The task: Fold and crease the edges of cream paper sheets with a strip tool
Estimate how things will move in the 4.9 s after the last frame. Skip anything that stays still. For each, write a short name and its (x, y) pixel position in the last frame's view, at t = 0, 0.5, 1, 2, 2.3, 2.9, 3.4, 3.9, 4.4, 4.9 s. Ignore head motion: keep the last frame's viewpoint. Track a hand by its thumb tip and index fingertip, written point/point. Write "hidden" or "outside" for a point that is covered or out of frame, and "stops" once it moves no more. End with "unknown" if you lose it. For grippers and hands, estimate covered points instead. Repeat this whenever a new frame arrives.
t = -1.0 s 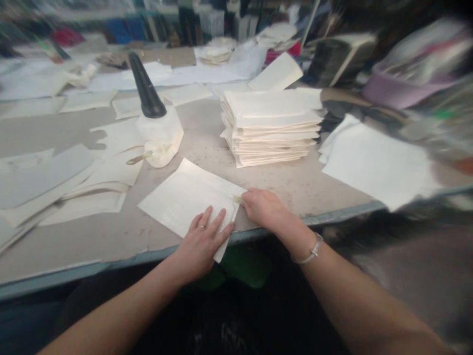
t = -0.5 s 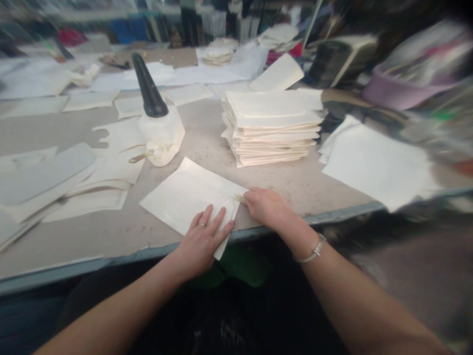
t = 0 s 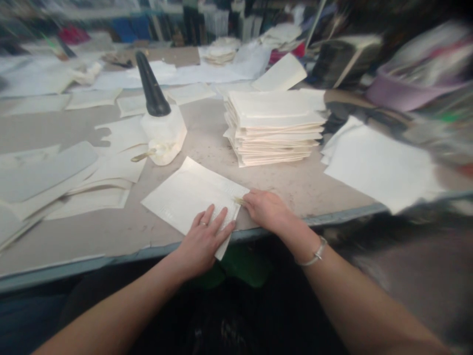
cream strip tool: (240, 201) (247, 197) (243, 203) (235, 227) (224, 264) (242, 184) (240, 175) (236, 190) (262, 181) (278, 184)
glossy textured cream sheet: (194, 201) (194, 201) (194, 200) (197, 200) (201, 201) (204, 199) (202, 195) (195, 199) (171, 220) (187, 203)
left hand: (209, 252)/(234, 225) (224, 245)/(235, 221) (221, 255)/(234, 235) (207, 246)/(218, 240) (208, 248)/(215, 242) (181, 227)/(182, 233) (164, 218)/(168, 211) (167, 209)/(168, 204) (148, 195)/(160, 185) (196, 213)/(200, 193)
right hand: (246, 204)/(247, 207) (251, 200)/(251, 202) (248, 206)/(246, 207) (245, 232)/(241, 234) (235, 261)/(233, 266) (245, 187)/(242, 185) (237, 181)/(237, 174) (234, 198)/(239, 199) (264, 185)/(262, 179) (212, 222)/(205, 200)

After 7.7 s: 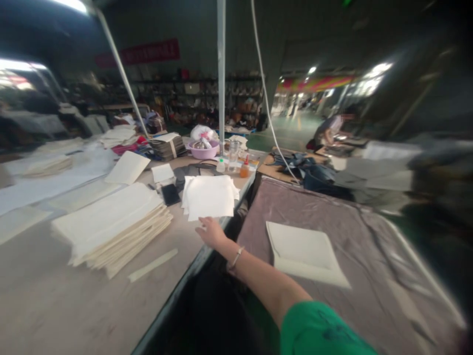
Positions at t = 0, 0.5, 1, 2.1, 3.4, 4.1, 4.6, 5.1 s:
cream sheet with grey panel: (305, 252) (314, 257) (146, 292) outside outside outside outside outside
right hand: (198, 229)/(200, 218) (277, 245)/(278, 240) (186, 298)/(165, 269) (137, 326)/(131, 323) outside outside (92, 336)/(98, 331) (220, 214)/(230, 206)

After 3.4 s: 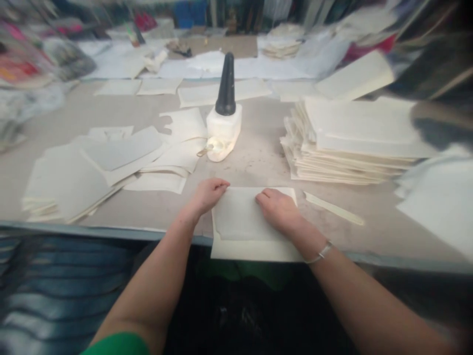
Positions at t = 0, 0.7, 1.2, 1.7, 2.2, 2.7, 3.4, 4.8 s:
glossy textured cream sheet: (446, 207) (446, 207) (446, 207) (466, 211) outside (253, 279) (245, 241) (249, 219)
cream sheet with grey panel: (251, 223) (250, 225) (238, 220) (243, 215) (249, 209) (249, 209) (249, 209) (212, 226)
right hand: (261, 201)/(259, 204) (260, 200)/(260, 203) (270, 199)/(271, 199) outside outside (322, 311)/(326, 268) (299, 244)/(288, 237) (294, 218)/(293, 221)

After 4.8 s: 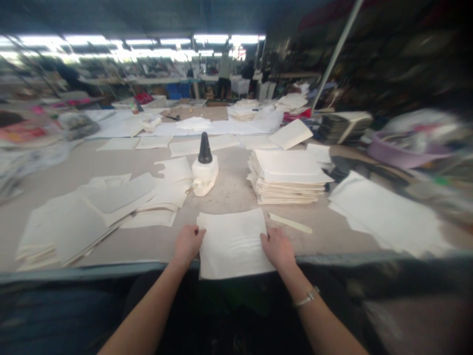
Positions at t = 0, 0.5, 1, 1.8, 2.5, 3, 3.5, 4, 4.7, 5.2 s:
glossy textured cream sheet: (234, 244) (232, 247) (232, 262) (246, 286) (234, 307) (235, 300) (242, 303) (243, 309) (250, 287) (257, 298)
left hand: (204, 230)/(200, 238) (205, 224)/(205, 231) (175, 239)/(173, 240) (181, 241)/(185, 242) (177, 240)/(177, 261) (185, 240)/(184, 256) (192, 244)/(182, 232) (188, 247)/(192, 256) (201, 252)/(199, 246) (185, 252)/(182, 246)
right hand: (264, 234)/(265, 238) (259, 233)/(260, 234) (282, 218)/(276, 209) (298, 229)/(296, 223) (294, 236)/(294, 240) (292, 241)/(294, 243) (297, 245)/(298, 247) (296, 248)/(297, 248) (296, 244)/(295, 245) (305, 240)/(299, 247)

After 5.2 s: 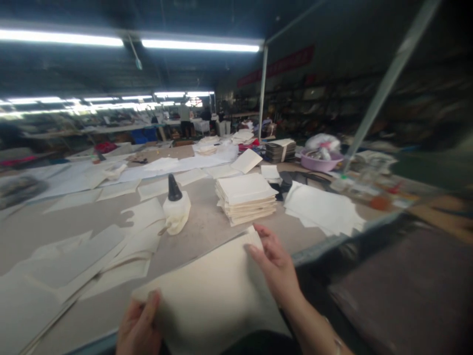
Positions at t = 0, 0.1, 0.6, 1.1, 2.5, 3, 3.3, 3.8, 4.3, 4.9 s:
glossy textured cream sheet: (211, 295) (209, 296) (212, 297) (213, 307) (212, 303) (208, 300) stops
left hand: (161, 292)/(159, 290) (160, 294)/(155, 296) (163, 296)/(156, 298) (163, 297)/(159, 295) (172, 297)/(171, 294) (168, 299)/(165, 296) (168, 302)/(168, 298) (167, 299)/(169, 298) (171, 299)/(170, 301) (167, 299)/(169, 298)
right hand: (252, 245)/(251, 253) (250, 245)/(251, 252) (255, 248)/(256, 253) (255, 256)/(261, 245) (255, 248)/(258, 253) (255, 247)/(261, 254) (256, 245)/(261, 254) (259, 245)/(265, 253) (261, 251)/(265, 258) (260, 247)/(265, 254)

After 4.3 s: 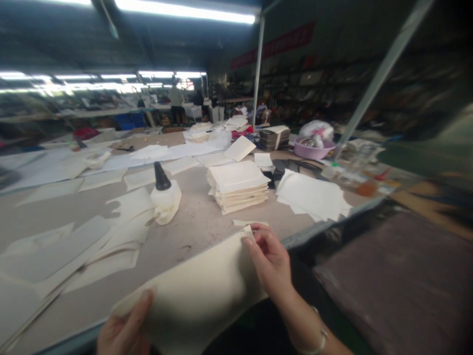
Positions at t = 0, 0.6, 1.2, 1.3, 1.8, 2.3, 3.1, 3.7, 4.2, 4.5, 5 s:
glossy textured cream sheet: (198, 293) (195, 291) (203, 294) (204, 296) (213, 281) (211, 288) (193, 252) (188, 259) (193, 260) (196, 251) (203, 245)
cream sheet with grey panel: hidden hidden hidden hidden hidden hidden hidden (189, 251) (192, 241) (142, 240) (165, 227)
left hand: (154, 292)/(156, 292) (150, 292)/(154, 290) (154, 290)/(155, 290) (154, 290)/(155, 290) (142, 297)/(156, 293) (142, 272)/(160, 274) (139, 249)/(131, 254) (109, 257)/(109, 265) (122, 252)/(123, 258) (156, 252)/(156, 255) (151, 245)/(147, 240)
right hand: (250, 240)/(254, 246) (250, 236)/(255, 243) (246, 237)/(250, 234) (246, 237)/(248, 235) (250, 236)/(255, 233) (235, 233)/(238, 234) (213, 220)/(217, 216) unknown

